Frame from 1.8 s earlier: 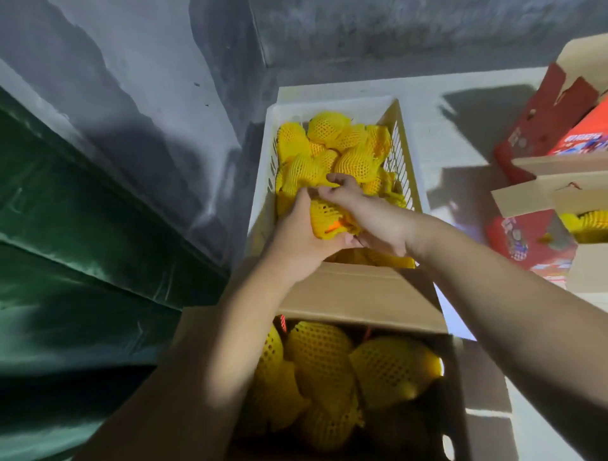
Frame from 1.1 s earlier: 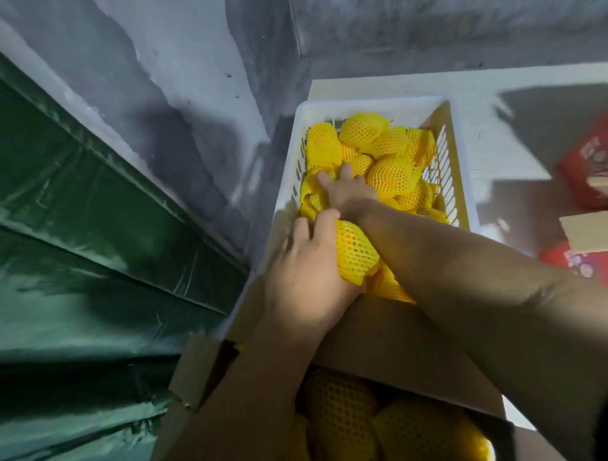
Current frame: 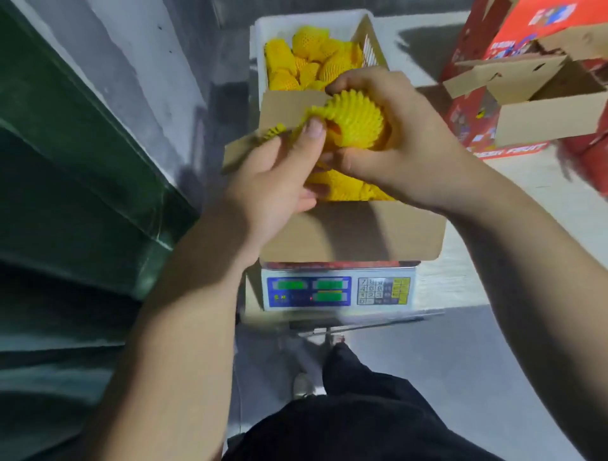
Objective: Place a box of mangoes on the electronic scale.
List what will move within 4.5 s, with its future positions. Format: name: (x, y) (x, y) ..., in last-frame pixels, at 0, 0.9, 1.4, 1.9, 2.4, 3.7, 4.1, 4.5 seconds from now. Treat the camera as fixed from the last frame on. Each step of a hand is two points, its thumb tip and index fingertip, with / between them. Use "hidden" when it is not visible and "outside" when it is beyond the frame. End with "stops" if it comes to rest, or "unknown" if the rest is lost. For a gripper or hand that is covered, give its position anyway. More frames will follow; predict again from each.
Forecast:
mango in yellow foam net: (306, 128) (281, 181) (299, 186) (355, 175) (370, 180) (378, 173) (386, 146) (354, 83)
mango in yellow foam net: (356, 120) hidden hidden hidden hidden hidden (396, 191) (396, 191)
left hand: (317, 125)/(325, 136) (258, 190)/(258, 161) (277, 185)/(276, 156) (312, 201)/(306, 145) (286, 196)/(298, 176) (318, 174)/(326, 157) (339, 96)/(348, 84) (344, 102)/(348, 107)
right hand: (331, 160)/(337, 102) (299, 206)/(305, 164) (333, 177)/(321, 180) (349, 156)/(350, 149) (352, 197)/(368, 155) (377, 184)/(379, 148) (385, 158)/(383, 123) (354, 85)/(358, 75)

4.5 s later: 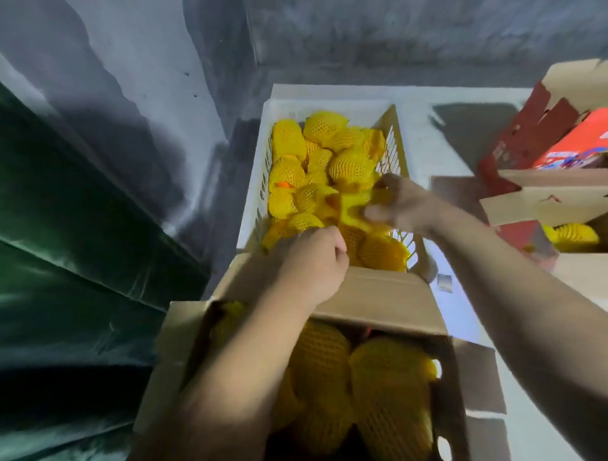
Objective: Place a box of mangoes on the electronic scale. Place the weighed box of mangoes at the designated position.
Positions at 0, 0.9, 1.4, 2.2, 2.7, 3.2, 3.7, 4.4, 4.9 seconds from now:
mango in yellow foam net: hidden hidden (302, 242) (328, 413) hidden hidden hidden hidden hidden
left hand: (339, 249)/(345, 253) (333, 249)/(330, 246) (331, 257)/(324, 264) outside/(300, 330) outside outside outside (200, 359)/(196, 319) unknown
right hand: (360, 213)/(367, 196) (306, 228)/(298, 186) (309, 250)/(304, 237) (308, 415)/(322, 366) outside outside outside (452, 423)/(420, 336) (502, 454)/(470, 397)

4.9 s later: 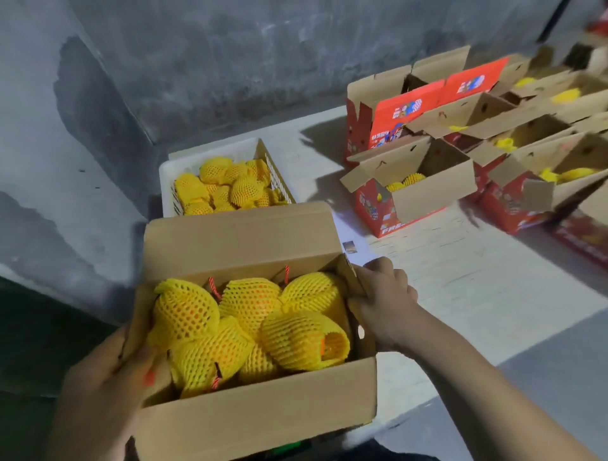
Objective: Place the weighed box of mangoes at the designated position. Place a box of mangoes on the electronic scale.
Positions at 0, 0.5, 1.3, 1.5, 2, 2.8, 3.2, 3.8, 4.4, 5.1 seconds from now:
open cardboard fruit box: (410, 185) (410, 185) (410, 185) (410, 185) (410, 185) (410, 185) (410, 185) (410, 185) (407, 178) (471, 239)
right hand: (361, 302)/(337, 282) (564, 314)/(544, 249) outside outside outside outside outside (573, 205)/(565, 197) (439, 194)/(439, 194) (534, 251)/(528, 254)

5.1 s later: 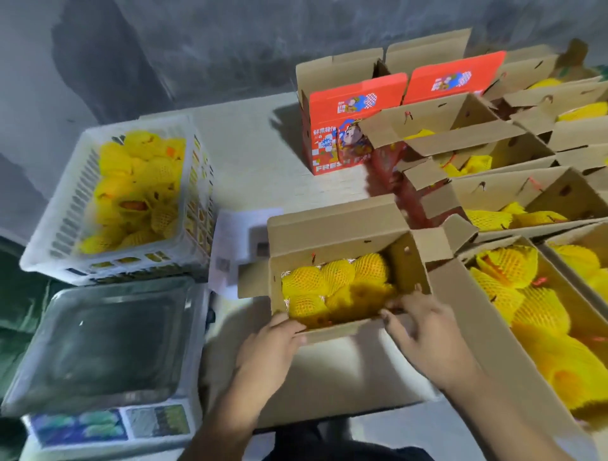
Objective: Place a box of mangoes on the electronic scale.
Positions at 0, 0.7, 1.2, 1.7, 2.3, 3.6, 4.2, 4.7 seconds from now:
open cardboard fruit box: (344, 276) (337, 310) (218, 278) (90, 324) (78, 323) (112, 318) stops
left hand: (304, 331)/(306, 327) (267, 351)/(269, 321) (64, 356)/(75, 311) outside outside outside (90, 221)/(100, 228) (131, 217)/(127, 194)
right hand: (385, 311)/(387, 311) (399, 291)/(391, 264) (286, 247)/(258, 202) (89, 315)/(102, 321) (29, 383)/(33, 333) outside (144, 220)/(147, 197) (155, 240)/(155, 210)

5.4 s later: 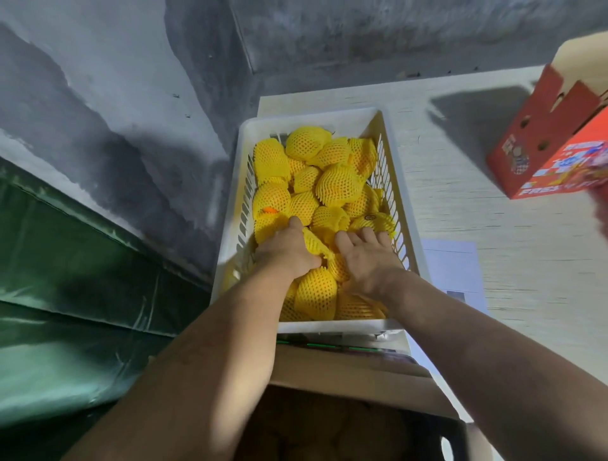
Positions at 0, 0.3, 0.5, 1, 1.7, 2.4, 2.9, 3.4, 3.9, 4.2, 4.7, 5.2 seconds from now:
mango in yellow foam net: (312, 243) (311, 211) (302, 217) outside outside (242, 418) (214, 416) (226, 407) (246, 386) (259, 453) stops
mango in yellow foam net: (344, 261) (339, 229) (348, 239) outside outside outside outside outside outside outside outside outside
left hand: (320, 258)/(298, 225) (334, 202)/(307, 191) (270, 198)/(291, 184) (98, 448)/(137, 428) outside/(203, 459) outside/(153, 447) outside/(165, 434) outside/(164, 430) outside/(190, 389) outside/(214, 396) outside outside
right hand: (341, 287)/(336, 244) (328, 255)/(330, 206) (322, 255)/(329, 223) outside outside outside outside outside outside outside outside outside

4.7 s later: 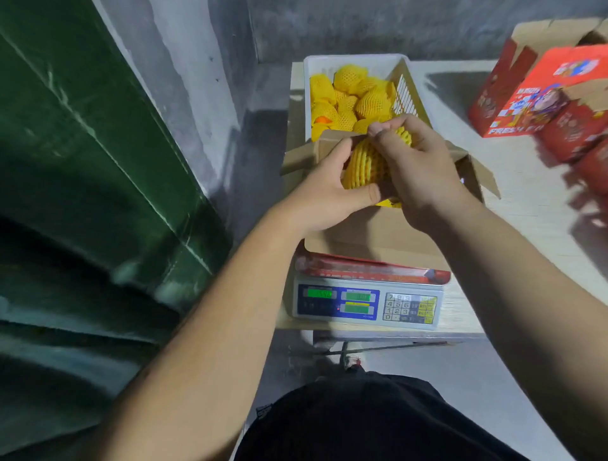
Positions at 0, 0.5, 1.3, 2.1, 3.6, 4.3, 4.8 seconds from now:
mango in yellow foam net: (371, 163) (349, 167) (369, 160) (396, 231) stops
mango in yellow foam net: hidden hidden hidden hidden (364, 167) (372, 146) (401, 66)
mango in yellow foam net: hidden hidden hidden hidden (377, 147) (394, 134) (437, 54)
left hand: (386, 186)/(370, 144) (356, 203)/(328, 148) (357, 201)/(349, 143) (351, 181)/(360, 172) (368, 164)/(356, 145) (383, 150)/(369, 127) (414, 52)/(400, 43)
right hand: (368, 126)/(376, 137) (344, 133)/(349, 130) (372, 148)/(374, 143) (368, 183)/(365, 168) (378, 160)/(380, 130) (385, 137)/(384, 136) (413, 28)/(414, 43)

